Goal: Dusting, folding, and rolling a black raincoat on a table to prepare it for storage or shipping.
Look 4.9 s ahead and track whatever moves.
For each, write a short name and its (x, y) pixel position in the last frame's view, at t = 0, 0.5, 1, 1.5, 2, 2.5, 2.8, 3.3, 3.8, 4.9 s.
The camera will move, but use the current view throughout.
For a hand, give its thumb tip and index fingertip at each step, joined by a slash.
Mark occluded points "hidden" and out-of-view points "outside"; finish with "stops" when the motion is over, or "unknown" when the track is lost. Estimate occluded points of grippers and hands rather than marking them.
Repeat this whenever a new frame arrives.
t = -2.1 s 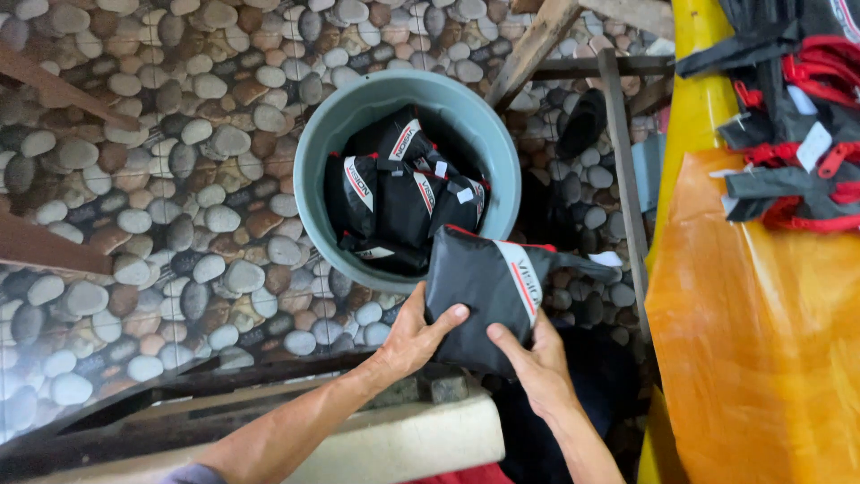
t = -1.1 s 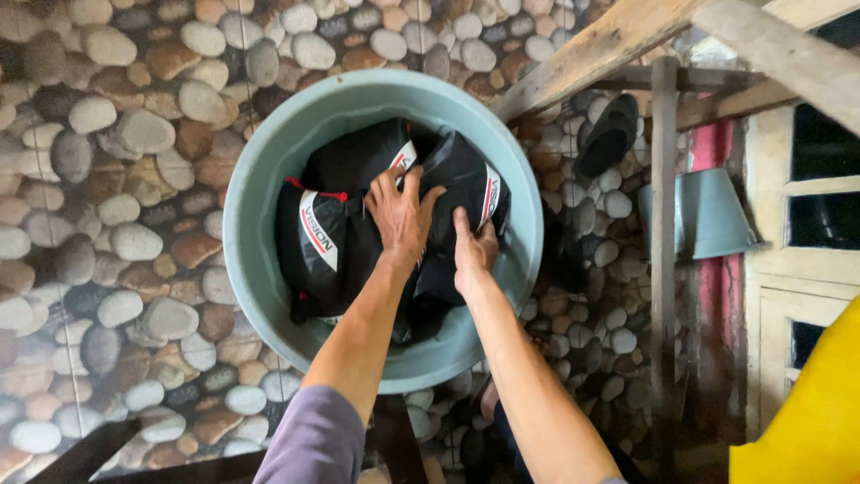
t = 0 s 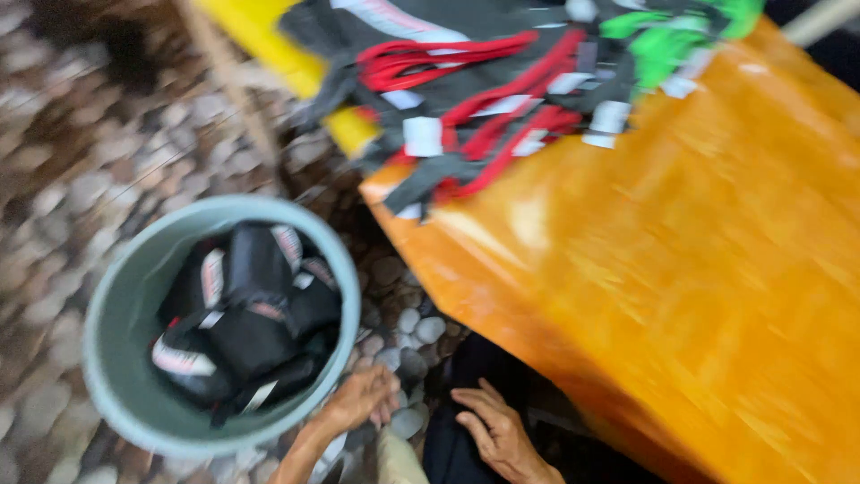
black raincoat with red accent: hidden outside outside outside outside outside outside outside outside (795, 388)

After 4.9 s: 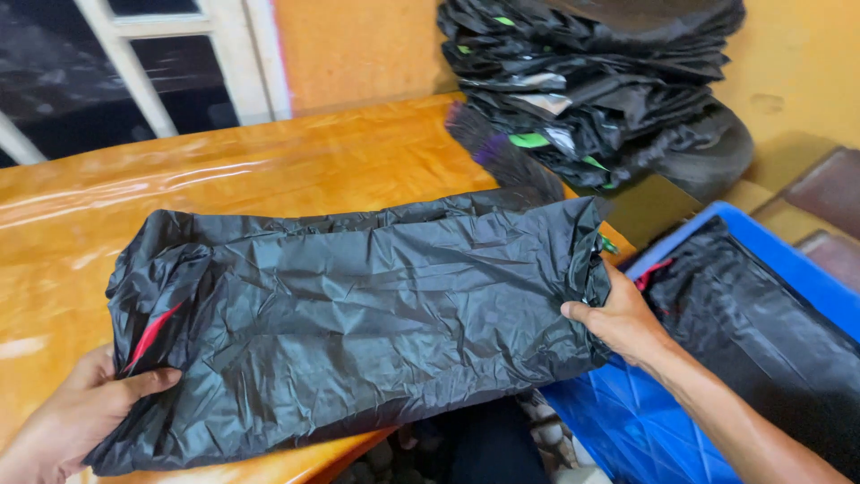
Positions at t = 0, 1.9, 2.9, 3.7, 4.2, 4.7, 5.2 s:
black raincoat with red accent: (356, 329) (309, 305) (330, 269) (332, 307) (335, 309) (338, 301) (327, 309)
right hand: (567, 306)/(573, 267) (356, 358)/(351, 359) (406, 317)/(374, 304) (413, 414)/(398, 362) (367, 186)/(355, 162) (416, 271)/(387, 270) (441, 347)/(405, 332)

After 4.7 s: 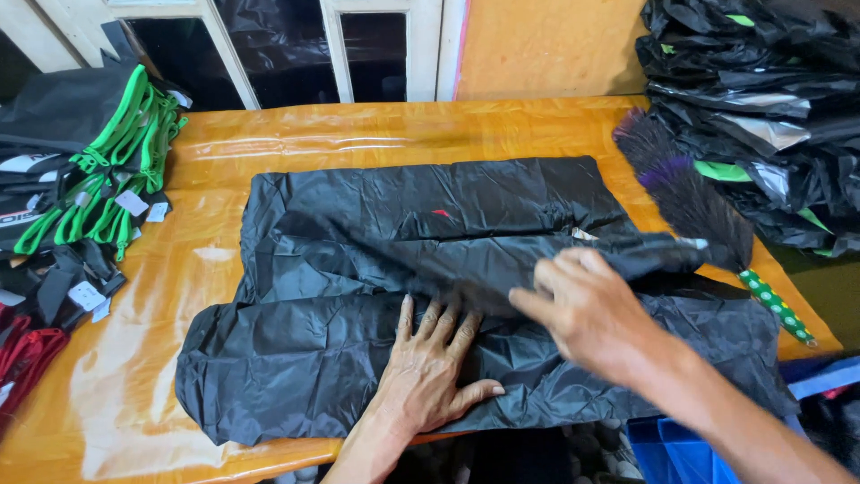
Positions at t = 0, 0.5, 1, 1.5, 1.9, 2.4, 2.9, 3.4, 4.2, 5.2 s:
black raincoat with red accent: (450, 296) (451, 303) (455, 285) (446, 293) (437, 298) (427, 304) (434, 295) (429, 296) (435, 286) (438, 297)
feather duster with green handle: (699, 208) (699, 208) (699, 208) (669, 155) (643, 169) (447, 175) (387, 223) (559, 190) (490, 139) (695, 194)
left hand: (504, 390)/(480, 308) (515, 355)/(480, 330) (510, 279)/(478, 269) (523, 319)/(479, 268) (520, 320)/(476, 268) (513, 321)/(468, 274) (512, 317)/(463, 266) (518, 320)/(471, 268) (516, 319)/(476, 271) (521, 321)/(480, 271)
right hand: (543, 301)/(514, 292) (544, 385)/(512, 357) (734, 250)/(731, 244) (710, 235)/(720, 232) (682, 236)/(697, 251) (547, 208)/(568, 221) (467, 238)/(483, 244) (628, 239)/(643, 255) (565, 182)/(577, 200) (710, 235)/(731, 209)

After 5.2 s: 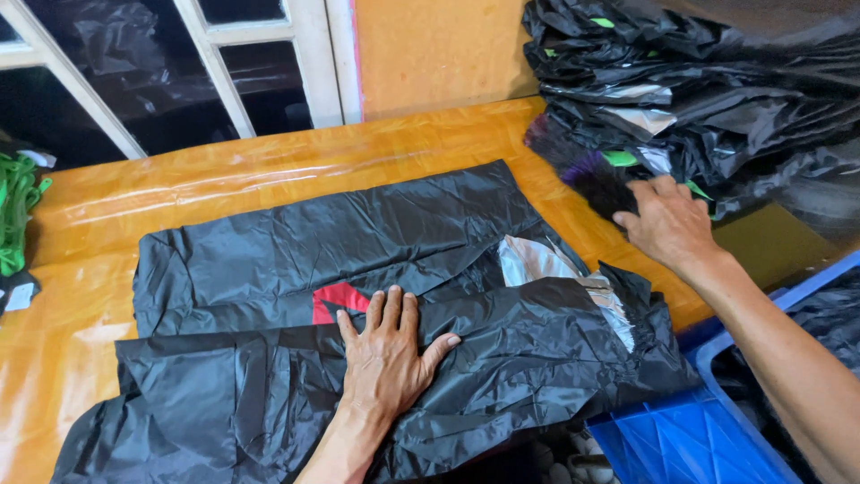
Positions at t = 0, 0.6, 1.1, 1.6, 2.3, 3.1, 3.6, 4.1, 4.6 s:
black raincoat with red accent: (370, 329) (363, 333) (355, 323) (396, 323) (392, 317) (385, 285) (385, 295) (372, 363) (352, 365)
feather duster with green handle: (598, 181) (615, 199) stops
left hand: (456, 338)/(409, 294) (456, 339)/(406, 307) (457, 340)/(409, 300) (426, 296)/(392, 267) (339, 272)/(332, 249) (330, 320)/(306, 281) (303, 291)/(306, 272) outside (244, 417)/(120, 334)
right hand: (614, 220)/(627, 193) (465, 245)/(444, 237) (476, 283)/(473, 272) (486, 372)/(487, 325) (473, 351)/(478, 309) (447, 354)/(446, 262) (475, 320)/(449, 247) (543, 415)/(494, 337) (474, 390)/(439, 281)

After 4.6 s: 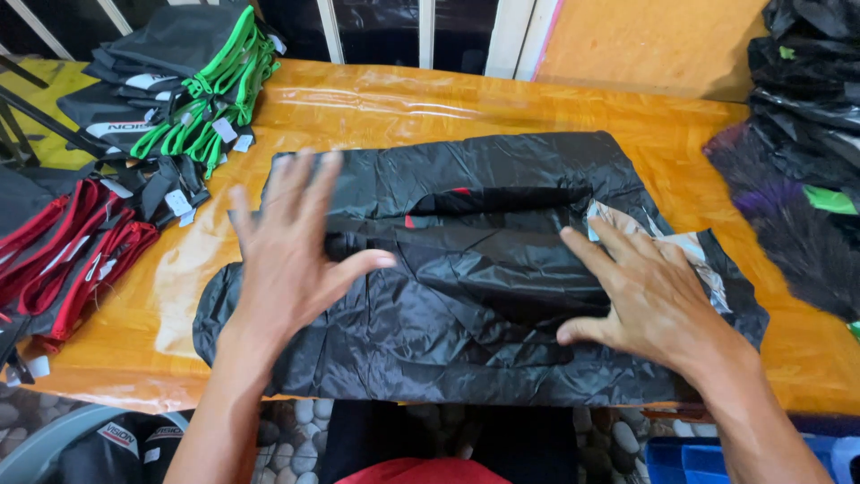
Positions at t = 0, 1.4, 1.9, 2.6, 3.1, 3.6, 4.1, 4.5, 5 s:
black raincoat with red accent: (470, 269) (482, 263) (464, 255) (451, 249) (462, 254) (448, 270) (459, 260) (473, 256) (480, 247)
left hand: (382, 267)/(327, 165) (289, 249)/(260, 212) (280, 250)/(258, 216) (230, 257)/(224, 241) (231, 257)/(230, 236) (245, 281)/(245, 253) (250, 286)/(244, 256) (265, 270)/(244, 236) (454, 331)/(462, 274)
right hand: (562, 345)/(570, 234) (580, 232)/(547, 203) (545, 138)/(551, 129) (477, 142)/(474, 88) (435, 229)/(423, 202) (511, 268)/(497, 260) (522, 268)/(515, 264) (531, 338)/(547, 284) (563, 318)/(579, 278)

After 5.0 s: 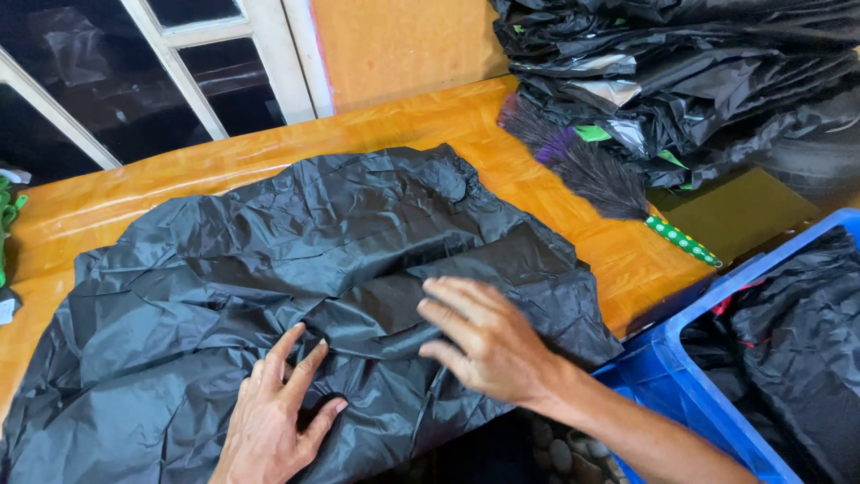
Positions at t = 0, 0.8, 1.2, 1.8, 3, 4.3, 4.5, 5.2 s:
black raincoat with red accent: (322, 316) (342, 319) (331, 325) (318, 338) (327, 332) (295, 337) (328, 318) (385, 333)
left hand: (340, 406)/(323, 346) (309, 355)/(281, 343) (293, 325)/(291, 336) (287, 328)/(277, 306) (318, 455)/(307, 415) (331, 405)/(310, 329) (327, 410)/(307, 327) outside/(390, 367)
right hand: (424, 347)/(421, 305) (423, 304)/(472, 289) (441, 370)/(434, 286) (409, 413)/(391, 357) (418, 449)/(395, 443) (485, 329)/(488, 264) (556, 377)/(580, 301) (509, 386)/(496, 378)

